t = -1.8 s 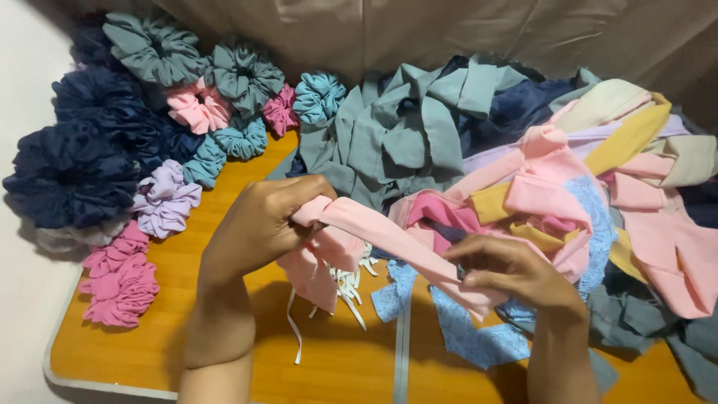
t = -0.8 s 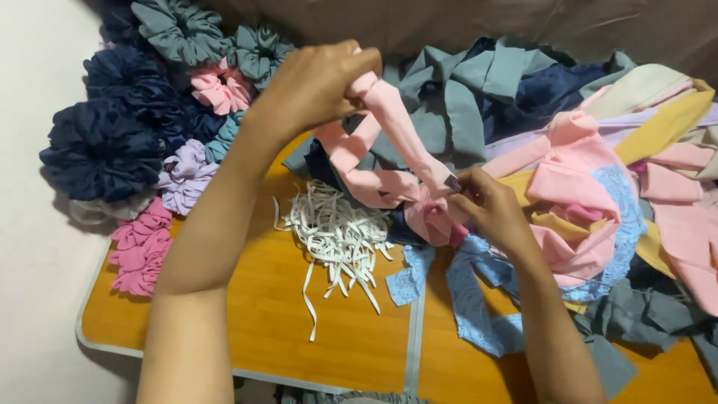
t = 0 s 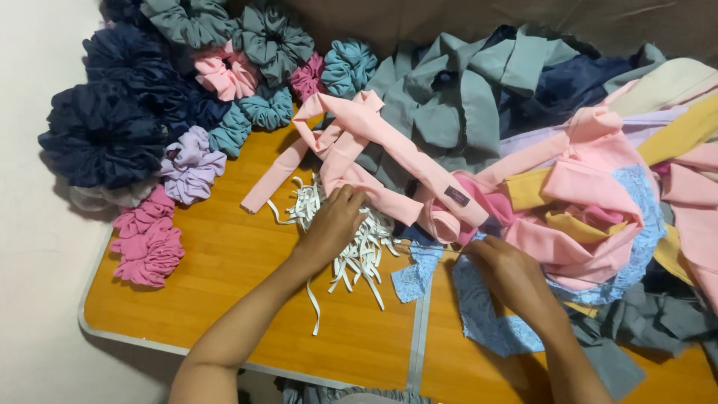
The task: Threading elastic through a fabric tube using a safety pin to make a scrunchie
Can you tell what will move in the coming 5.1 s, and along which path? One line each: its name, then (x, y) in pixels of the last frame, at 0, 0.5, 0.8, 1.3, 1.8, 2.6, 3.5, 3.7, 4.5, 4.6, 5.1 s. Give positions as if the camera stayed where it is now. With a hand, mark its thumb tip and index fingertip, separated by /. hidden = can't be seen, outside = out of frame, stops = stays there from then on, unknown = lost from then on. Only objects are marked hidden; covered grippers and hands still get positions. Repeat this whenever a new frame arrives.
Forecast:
white elastic strip: hidden (407, 225) (455, 182) (447, 168) (436, 160) hidden (445, 178) (429, 184) (414, 172) (406, 167) (440, 181)
metal wire threading pin: hidden (467, 205) (483, 171) (483, 171) (448, 189) hidden (469, 168) (476, 169) (442, 187) (455, 185) (456, 196)
left hand: (366, 218)/(366, 201) (397, 227)/(394, 224) (439, 197)/(441, 190) (433, 183)/(440, 173) (426, 171)/(414, 148) (453, 198)/(456, 186) (454, 195)/(463, 179) (451, 187)/(451, 181) (421, 167)/(424, 170) (431, 169)/(433, 172) (438, 178)/(436, 177)
right hand: (474, 257)/(469, 255) (507, 247)/(500, 233) (522, 225)/(516, 211) (518, 224)/(516, 209) (489, 233)/(481, 219) (453, 189)/(454, 185) (472, 169)/(463, 168) (471, 169)/(462, 168) (455, 183)/(460, 183) (456, 186)/(458, 185) (446, 178)/(436, 172)

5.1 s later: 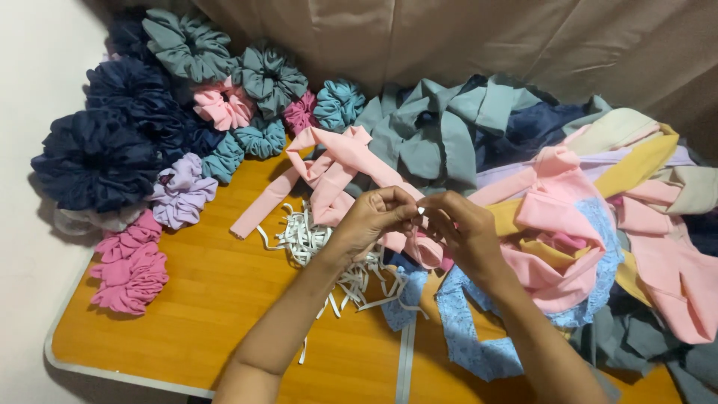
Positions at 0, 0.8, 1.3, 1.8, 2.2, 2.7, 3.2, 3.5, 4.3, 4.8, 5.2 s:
white elastic strip: (421, 210) (423, 215) (412, 209) (415, 210) (414, 208) (424, 207) (430, 213) (436, 215) (443, 229) (443, 226) (438, 222)
metal wire threading pin: (436, 223) (437, 238) hidden hidden hidden hidden (445, 235) hidden hidden hidden hidden
left hand: (419, 207)/(417, 207) (428, 219)/(427, 213) (423, 210)/(421, 210) (426, 211)/(424, 209) (425, 210)/(426, 208) (427, 216)/(421, 204) (431, 222)/(412, 217) (432, 218)/(420, 231) (436, 221)/(437, 222) (443, 224)/(439, 223) (425, 216)/(423, 216)
right hand: (426, 207)/(417, 202) (433, 223)/(430, 208) (423, 221)/(423, 211) (435, 221)/(431, 218) (438, 226)/(430, 221) (439, 220)/(437, 216) (440, 221)/(437, 213) (443, 223)/(435, 214) (442, 226)/(436, 216) (442, 229)/(438, 219) (444, 227)/(443, 218)

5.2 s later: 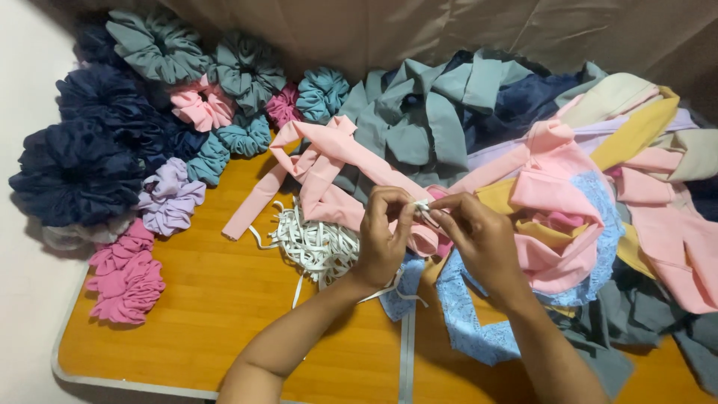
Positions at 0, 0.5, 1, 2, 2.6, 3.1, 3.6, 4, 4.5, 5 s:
left hand: (409, 205)/(408, 205) (415, 205)/(413, 201) (431, 213)/(421, 205) (429, 213)/(433, 204) (421, 208)/(422, 198) (421, 210)/(422, 202) (424, 213)/(427, 204) (426, 208)/(423, 207) (426, 208)/(423, 205) (428, 216)/(420, 204)
right hand: (430, 215)/(428, 206) (436, 216)/(434, 210) (440, 211)/(439, 209) (443, 201)/(445, 199) (438, 216)/(436, 215) (433, 211)/(433, 210) (425, 219)/(427, 211) (427, 215)/(431, 209) (440, 208)/(440, 208) (440, 207)/(438, 208)

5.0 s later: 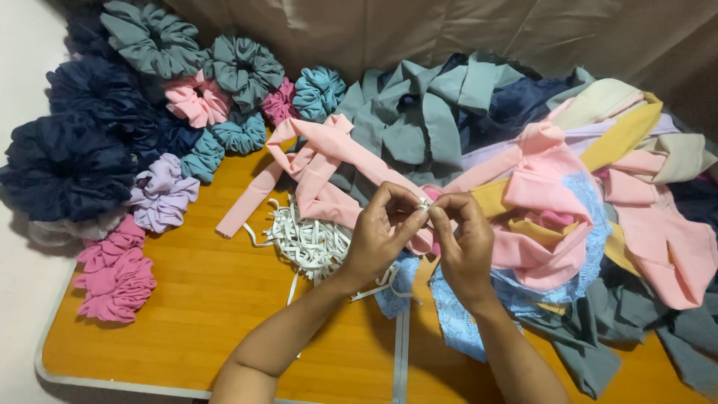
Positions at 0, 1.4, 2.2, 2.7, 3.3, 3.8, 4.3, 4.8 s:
white elastic strip: (425, 203) (438, 192) (426, 208) (433, 217) (439, 219) (440, 222) (432, 221) (408, 216)
metal wire threading pin: hidden (443, 229) (442, 234) (451, 245) (439, 222) (440, 224) (432, 224) (408, 217)
left hand: (425, 213)/(417, 201) (432, 215)/(430, 210) (424, 215)/(424, 210) (426, 226)/(425, 219) (398, 198)/(397, 192) (377, 180)/(373, 175) (357, 167)/(352, 162) (311, 151)/(309, 148)
right hand: (436, 205)/(435, 205) (439, 182)/(431, 183) (436, 199)/(432, 196) (450, 201)/(436, 224) (479, 241)/(473, 246) (501, 266)/(495, 268) (505, 280)/(508, 285) (502, 286)/(504, 291)

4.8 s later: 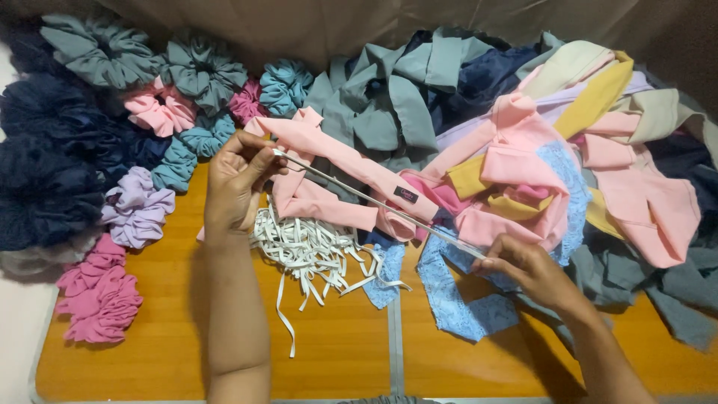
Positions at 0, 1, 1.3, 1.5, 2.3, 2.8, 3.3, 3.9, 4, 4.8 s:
pink fabric tube: (305, 139) (305, 139) (305, 139) (300, 144) (296, 146) (300, 179) (310, 202) (321, 216) (333, 231) (359, 223)
white elastic strip: (379, 204) (405, 224) (503, 234) (528, 270) (523, 270) (526, 273) (549, 291) hidden hidden hidden
metal wire threading pin: (379, 205) (405, 225) (503, 236) (528, 271) (523, 271) (526, 274) hidden hidden hidden hidden
left hand: (271, 148)/(270, 145) (288, 165)/(281, 159) (406, 198)/(407, 171) (411, 209)/(412, 191) (404, 217)/(410, 201) (444, 238)/(463, 230) (418, 250)/(432, 195) (463, 257)/(456, 251) (487, 275)/(480, 259) (427, 238)/(433, 238)
right hand: (480, 264)/(483, 268) (523, 291)/(518, 291) (601, 317)/(590, 319) (629, 339)/(617, 344) (620, 321)/(608, 328) (585, 303)/(580, 315) (549, 296)/(542, 300) (513, 271)/(499, 265) (501, 272)/(489, 265) (532, 272)/(523, 269)

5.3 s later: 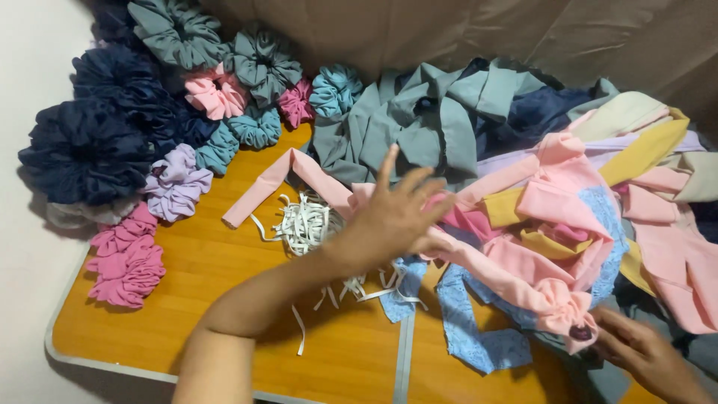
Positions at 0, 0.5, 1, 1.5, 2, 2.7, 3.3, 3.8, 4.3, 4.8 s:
pink fabric tube: (449, 247) (405, 231) (424, 247) (457, 257) (436, 232) (474, 270) (485, 274) (522, 286) (537, 302) (511, 286)
left hand: (453, 252)/(464, 203) (482, 269)/(483, 265) (543, 291)/(538, 285) (422, 224)/(413, 212) (532, 277)/(530, 274) (385, 223)/(383, 240) (407, 231)/(414, 215) (505, 267)/(504, 275) (515, 281)/(571, 262) (484, 257)/(484, 259)
right hand: (592, 327)/(576, 319) (582, 324)/(570, 314) (554, 315)/(551, 274) (588, 327)/(570, 304) (559, 305)/(543, 285) (624, 351)/(605, 322) (622, 345)/(604, 320) (585, 317)/(567, 295) (589, 331)/(570, 310) (574, 316)/(560, 296)

